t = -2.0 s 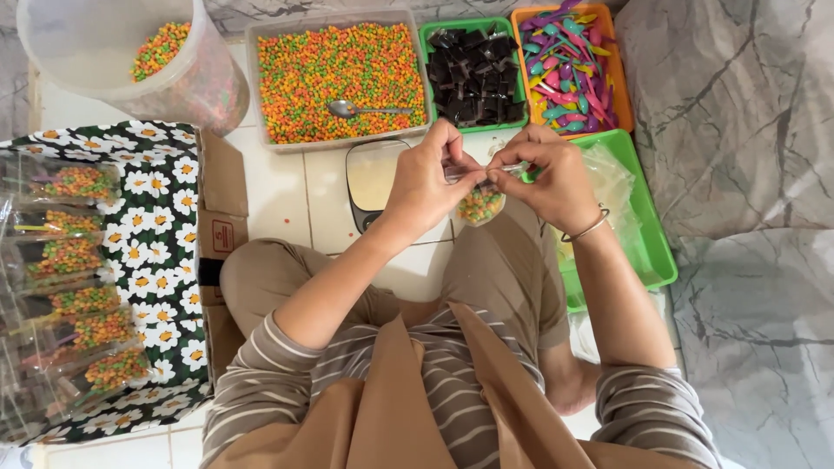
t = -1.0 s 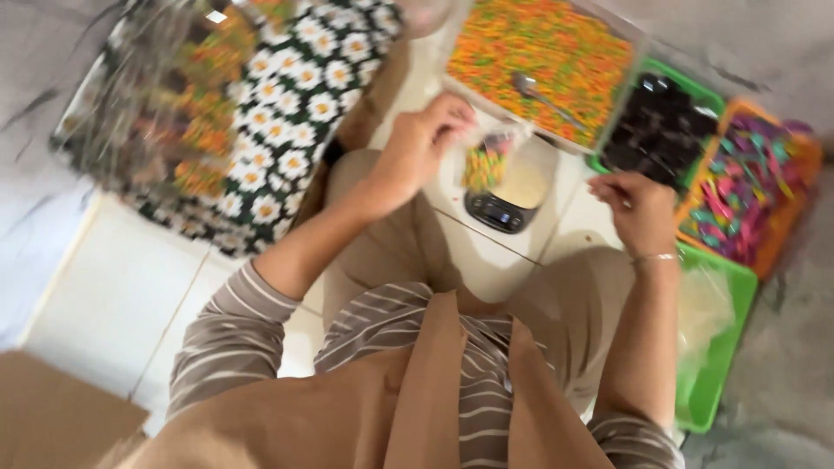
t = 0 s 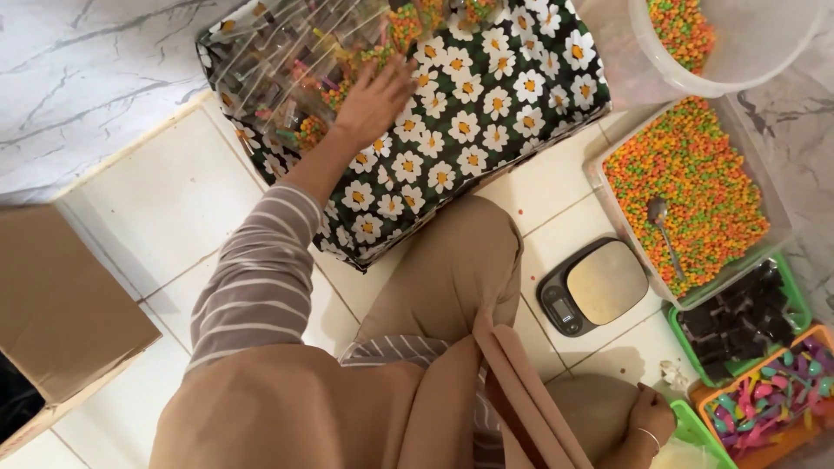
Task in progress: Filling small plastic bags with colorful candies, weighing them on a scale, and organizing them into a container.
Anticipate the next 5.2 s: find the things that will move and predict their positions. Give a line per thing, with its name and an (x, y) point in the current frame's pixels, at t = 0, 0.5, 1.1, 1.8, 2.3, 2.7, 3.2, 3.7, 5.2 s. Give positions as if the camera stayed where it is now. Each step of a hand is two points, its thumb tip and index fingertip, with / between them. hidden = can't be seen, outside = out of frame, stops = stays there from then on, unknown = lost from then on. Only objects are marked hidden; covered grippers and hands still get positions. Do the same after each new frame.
clear bag filled with colorful candies: (366, 48) (387, 53) stops
small clear zip bag: hidden hidden hidden (664, 468) outside (702, 468) (730, 467) (683, 467) (775, 428)
left hand: (398, 108)/(418, 77) (401, 121)/(415, 79) (527, 166)/(519, 160) (519, 185)/(533, 187) (552, 218)/(583, 211) outside/(781, 431) outside/(786, 442) (687, 460)/(741, 464) (761, 446)/(811, 421)
right hand: (651, 389)/(640, 386) (645, 393)/(634, 389) (656, 409)/(659, 420) outside outside outside outside (670, 455)/(686, 456) (708, 424)/(705, 423)

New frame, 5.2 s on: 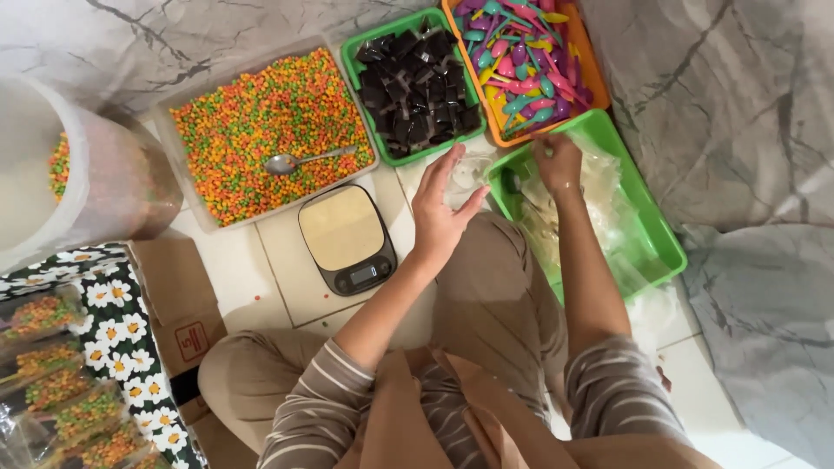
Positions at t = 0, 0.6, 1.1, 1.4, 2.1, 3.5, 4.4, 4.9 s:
small clear zip bag: (467, 175) (462, 154) (472, 154) (482, 164) (508, 215) (537, 272) (520, 253) (415, 249)
small teal plastic spoon: hidden (514, 105) (511, 100) (537, 92) (540, 209) (560, 293) (515, 272) (403, 264)
left hand: (489, 186)/(458, 145) (482, 173)/(448, 123) (491, 174)/(458, 123) (501, 184)/(467, 132) (536, 232)/(506, 170) (566, 284)/(546, 235) (555, 279)/(516, 207) (455, 259)/(399, 209)
right hand: (532, 144)/(535, 140) (529, 95)/(528, 81) (523, 85)/(520, 74) (577, 86)/(590, 81) (561, 218)/(559, 214) (565, 268)/(567, 261) (530, 251)/(535, 229) (422, 246)/(419, 230)

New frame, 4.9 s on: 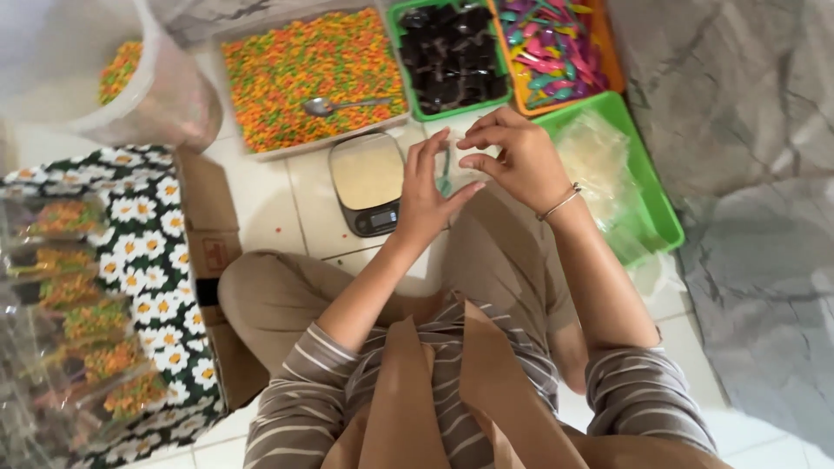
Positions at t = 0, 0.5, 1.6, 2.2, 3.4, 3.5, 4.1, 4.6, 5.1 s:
small clear zip bag: (453, 169) (279, 194) (249, 227) (247, 200) (217, 108) (208, 111) (264, 111) (273, 84) (232, 88)
small teal plastic spoon: (444, 173) (273, 200) (242, 234) hidden hidden hidden hidden hidden (230, 110)
metal spoon: (340, 104) (348, 116) (320, 108) (316, 119) (303, 119) (299, 131) (318, 80) (299, 36) (327, 145)
left hand: (487, 184)/(447, 127) (302, 198)/(255, 181) (275, 224)/(218, 220) (277, 190)/(227, 178) (239, 117)/(187, 107) (232, 123)/(176, 111) (284, 123)/(237, 105) (296, 96)/(245, 80) (255, 101)/(203, 84)
right hand: (462, 163)/(462, 146) (392, 125)/(393, 122) (352, 102)/(345, 101) (350, 104)/(346, 105) (339, 111)/(328, 108) (330, 123)/(320, 122) (363, 65)/(356, 64) (359, 43)/(350, 38) (351, 133)/(344, 134)

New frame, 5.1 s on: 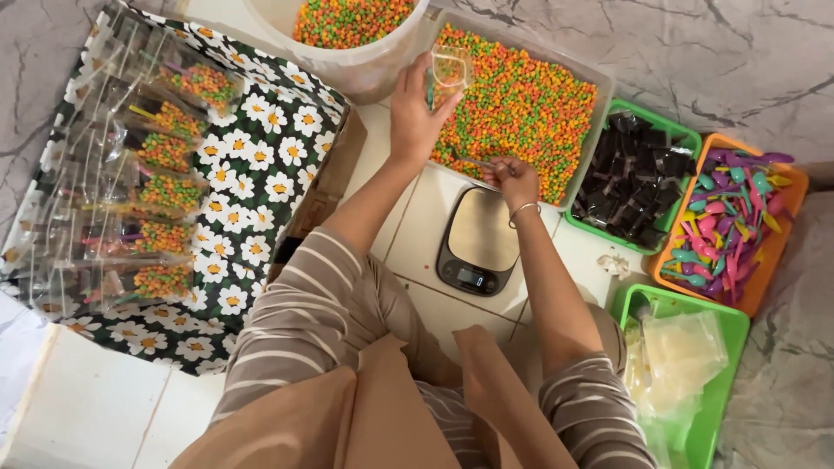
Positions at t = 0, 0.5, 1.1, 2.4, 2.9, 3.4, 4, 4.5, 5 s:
small clear zip bag: (448, 74) (457, 92) (456, 85) (501, 101) (472, 83) (435, 81) (463, 95) (503, 95) (498, 80)
metal spoon: (474, 162) (541, 99) (516, 88) (550, 95) (531, 112) (455, 156) (539, 106) (563, 87) (529, 137)
left hand: (457, 97)/(428, 55) (467, 117)/(438, 71) (466, 108)/(441, 67) (510, 126)/(486, 78) (477, 100)/(461, 73) (451, 100)/(418, 62) (475, 117)/(449, 75) (511, 117)/(490, 76) (509, 103)/(482, 65)
right hand: (501, 165)/(493, 160) (590, 122)/(583, 114) (551, 119)/(548, 108) (601, 118)/(593, 110) (566, 137)/(562, 127) (482, 161)/(473, 156) (584, 127)/(579, 120) (595, 132)/(592, 116) (548, 141)/(560, 125)

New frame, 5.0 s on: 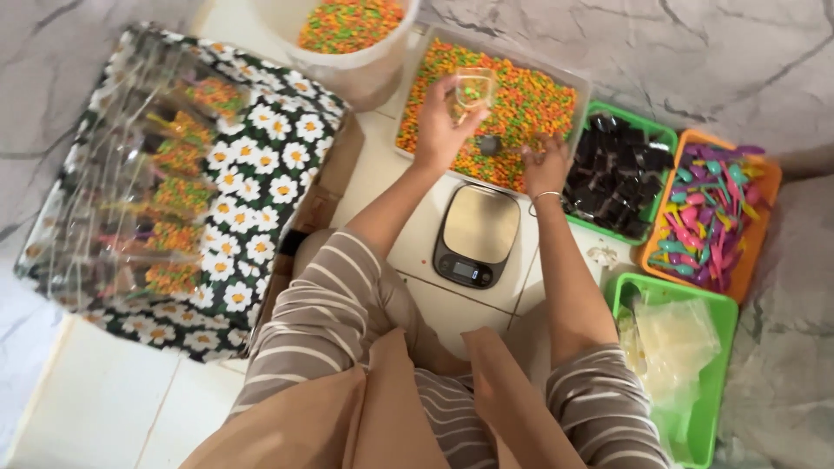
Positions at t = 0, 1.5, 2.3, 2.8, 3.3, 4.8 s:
small clear zip bag: (472, 94) (519, 92) (496, 110) (487, 111) (491, 109) (516, 124)
metal spoon: (508, 149) hidden (485, 137) stops
left hand: (483, 114)/(457, 80) (488, 124)/(467, 96) (450, 100)/(437, 90) (465, 112)/(458, 102) (468, 122)/(468, 107) (505, 168)/(485, 158)
right hand: (526, 151)/(536, 136) (521, 108)/(519, 99) (502, 89)/(513, 93) (492, 94)/(501, 97) (488, 107)/(501, 96) (503, 157)/(520, 151)

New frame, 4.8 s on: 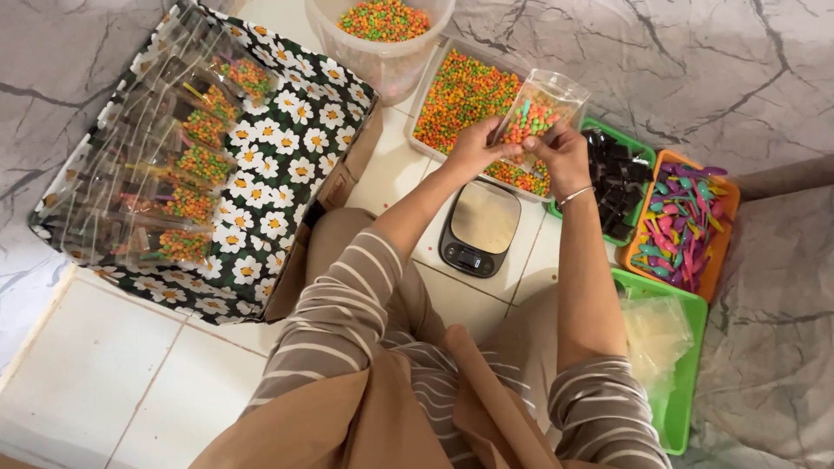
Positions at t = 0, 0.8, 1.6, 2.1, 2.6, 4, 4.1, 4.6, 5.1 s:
small clear zip bag: (537, 115) (560, 146) (564, 197) (526, 204) (486, 224) (485, 228) stops
left hand: (527, 149)/(509, 143) (554, 145)/(554, 134) (577, 178)/(570, 178) (538, 178)/(531, 170) (422, 178)/(422, 178) (422, 185)/(423, 190) (421, 185)/(422, 190) (421, 184)/(422, 189) (447, 193)/(447, 191)
right hand: (524, 143)/(538, 139) (558, 169)/(566, 168) (584, 185)/(589, 178) (547, 205)/(549, 201) (505, 219)/(509, 217) (527, 226)/(529, 228) (531, 228)/(532, 231) (522, 219)/(523, 218) (499, 216)/(504, 215)

